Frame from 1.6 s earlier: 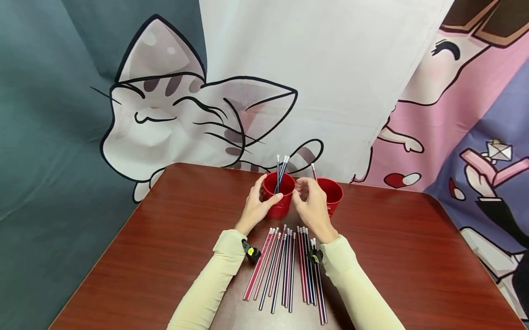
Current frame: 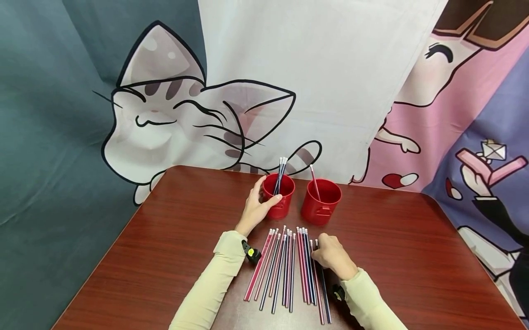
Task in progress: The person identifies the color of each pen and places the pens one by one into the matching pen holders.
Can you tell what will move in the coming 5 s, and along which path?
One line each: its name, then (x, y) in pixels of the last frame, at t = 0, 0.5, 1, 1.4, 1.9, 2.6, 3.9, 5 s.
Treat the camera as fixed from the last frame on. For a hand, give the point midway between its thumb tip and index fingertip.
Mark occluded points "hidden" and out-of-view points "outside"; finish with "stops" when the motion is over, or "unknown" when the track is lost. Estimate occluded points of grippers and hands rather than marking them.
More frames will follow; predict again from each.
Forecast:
dark blue pencil: (323, 280) (323, 272) (324, 244) (325, 216) (320, 190) (298, 167) (287, 184) (274, 177)
right hand: (319, 256) (321, 247) (325, 219) (331, 199) (326, 174) (303, 149) (287, 181) (330, 191)

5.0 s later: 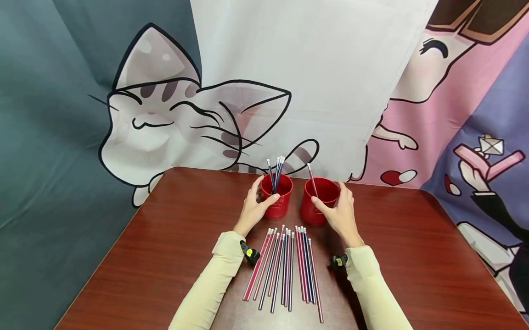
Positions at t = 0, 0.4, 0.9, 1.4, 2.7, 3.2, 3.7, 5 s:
red pencil: (316, 280) (316, 280) (316, 280) (316, 280) (315, 281) (313, 279) (309, 254) (311, 182)
left hand: (269, 186) (269, 186) (268, 187) (267, 189) (314, 273) (312, 272) (310, 248) (314, 183)

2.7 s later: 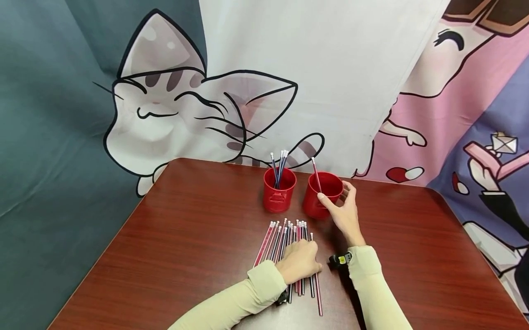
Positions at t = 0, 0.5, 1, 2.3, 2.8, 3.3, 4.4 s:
red pencil: (317, 276) (315, 274) (311, 249) (316, 177) (323, 155) (317, 159) (319, 178)
left hand: (316, 268) (314, 267) (312, 243) (318, 178) (326, 153) (319, 157) (318, 179)

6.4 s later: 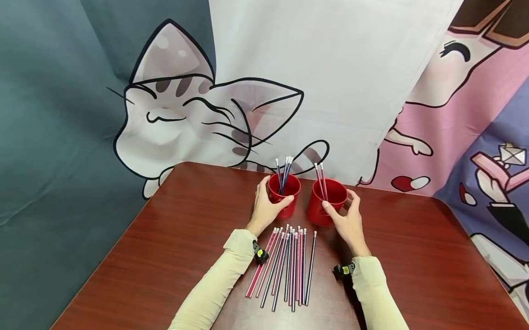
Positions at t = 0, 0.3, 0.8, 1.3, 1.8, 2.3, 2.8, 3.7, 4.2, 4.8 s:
dark blue pencil: (311, 268) (311, 268) (311, 268) (315, 269) (315, 271) (313, 259) (309, 232) (306, 168) (295, 174) (292, 183)
right hand: (337, 198) (336, 201) (327, 236) (315, 252) (313, 252) (310, 240) (311, 218) (309, 159) (296, 170) (291, 186)

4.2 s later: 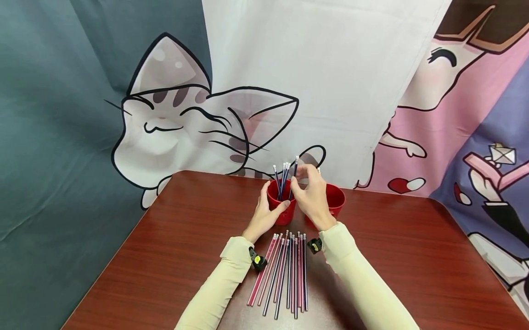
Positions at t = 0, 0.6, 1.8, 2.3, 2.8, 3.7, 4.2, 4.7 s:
dark blue pencil: (306, 272) (306, 272) (306, 272) (307, 273) (308, 274) (303, 216) (301, 182) (296, 175)
right hand: (293, 175) (290, 191) (306, 240) (307, 250) (306, 251) (304, 197) (305, 164) (301, 160)

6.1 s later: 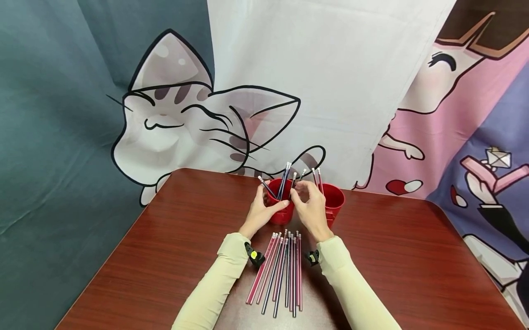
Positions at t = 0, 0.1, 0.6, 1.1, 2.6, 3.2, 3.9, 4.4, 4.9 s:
red pencil: (301, 272) (301, 272) (301, 272) (301, 272) (301, 272) (301, 272) (302, 273) (305, 265) (308, 222)
left hand: (277, 192) (277, 192) (277, 192) (277, 192) (289, 248) (304, 263) (302, 261) (307, 254) (310, 212)
right hand: (295, 188) (299, 190) (335, 205) (337, 200) (332, 198) stops

